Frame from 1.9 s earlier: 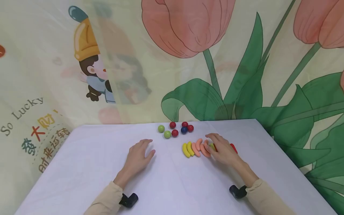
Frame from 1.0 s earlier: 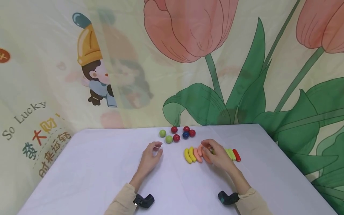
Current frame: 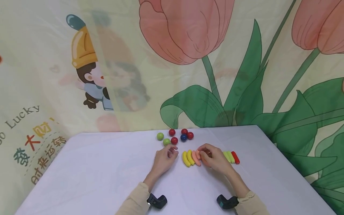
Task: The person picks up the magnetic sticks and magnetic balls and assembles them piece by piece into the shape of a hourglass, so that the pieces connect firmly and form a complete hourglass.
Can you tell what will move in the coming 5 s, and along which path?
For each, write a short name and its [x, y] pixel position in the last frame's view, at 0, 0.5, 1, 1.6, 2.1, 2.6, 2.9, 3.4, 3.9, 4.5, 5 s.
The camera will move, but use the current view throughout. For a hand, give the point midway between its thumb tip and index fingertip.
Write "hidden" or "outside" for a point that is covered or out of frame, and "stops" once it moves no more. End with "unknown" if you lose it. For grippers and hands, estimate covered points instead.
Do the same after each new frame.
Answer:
yellow curved magnetic stick: [185, 159] [185, 159] [186, 159] [182, 161] [176, 162] [172, 162] [168, 164] [166, 166] stops
left hand: [176, 151] [184, 153] [185, 154] [182, 154] [175, 155] [171, 154] [167, 157] [166, 159] stops
right hand: [198, 153] [199, 153] [199, 153] [198, 154] [198, 154] [197, 154] [197, 154] [195, 154] [191, 154] [182, 150] [173, 146]

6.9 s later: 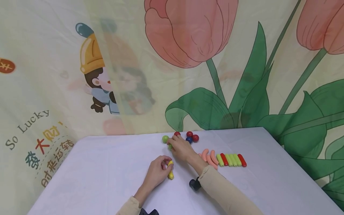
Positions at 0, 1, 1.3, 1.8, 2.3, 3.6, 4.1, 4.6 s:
green magnetic ball: [171, 146] [176, 150] [175, 152] [174, 155] [175, 158] [172, 161] stops
right hand: [169, 147] [174, 150] [174, 151] [174, 154] [173, 157] [171, 160] [178, 157] [188, 153]

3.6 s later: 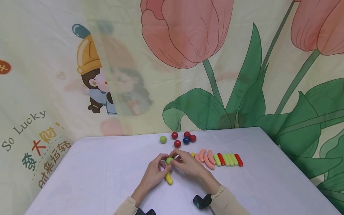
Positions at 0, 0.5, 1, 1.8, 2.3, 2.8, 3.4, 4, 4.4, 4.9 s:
yellow curved magnetic stick: [193, 155] [193, 155] [193, 155] [192, 161] [192, 162] [190, 163] [188, 163] [186, 161] [183, 161] [182, 161]
right hand: [168, 160] [176, 157] [185, 154] [190, 158] [190, 160] [189, 162] [187, 162] [185, 162] [183, 162] [181, 162]

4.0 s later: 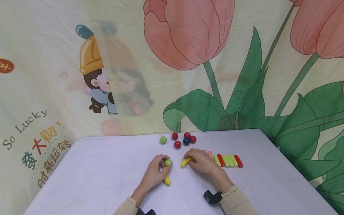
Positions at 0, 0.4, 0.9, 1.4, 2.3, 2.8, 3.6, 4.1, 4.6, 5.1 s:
yellow curved magnetic stick: [165, 176] [165, 177] [166, 177] [166, 177] [168, 180] [168, 183] stops
green magnetic ball: [168, 163] [168, 163] [169, 164] [168, 164] [167, 165] [165, 168] stops
yellow curved magnetic stick: [187, 161] [184, 161] [182, 161] [181, 162] [178, 164] [176, 165] stops
right hand: [185, 162] [183, 163] [181, 163] [180, 163] [178, 166] [175, 167] stops

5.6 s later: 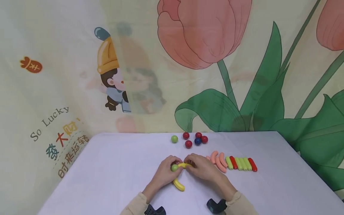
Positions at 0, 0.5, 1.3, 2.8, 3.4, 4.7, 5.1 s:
green magnetic ball: [174, 139] [174, 139] [174, 139] [173, 139] [173, 146] [180, 152] [181, 154]
right hand: [184, 166] [184, 158] [179, 146] [171, 140] [171, 147] [177, 153] [179, 155]

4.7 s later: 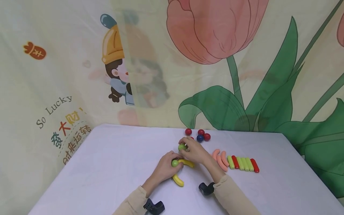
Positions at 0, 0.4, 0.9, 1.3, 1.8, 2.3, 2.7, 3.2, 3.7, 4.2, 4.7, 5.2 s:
green magnetic ball: [182, 148] [183, 150] [188, 152] [191, 154] [192, 156] [194, 158] [195, 159] stops
right hand: [179, 148] [181, 150] [185, 152] [188, 154] [189, 156] [192, 159] [195, 160] [194, 162] [194, 161] [202, 155] [207, 157] [208, 160]

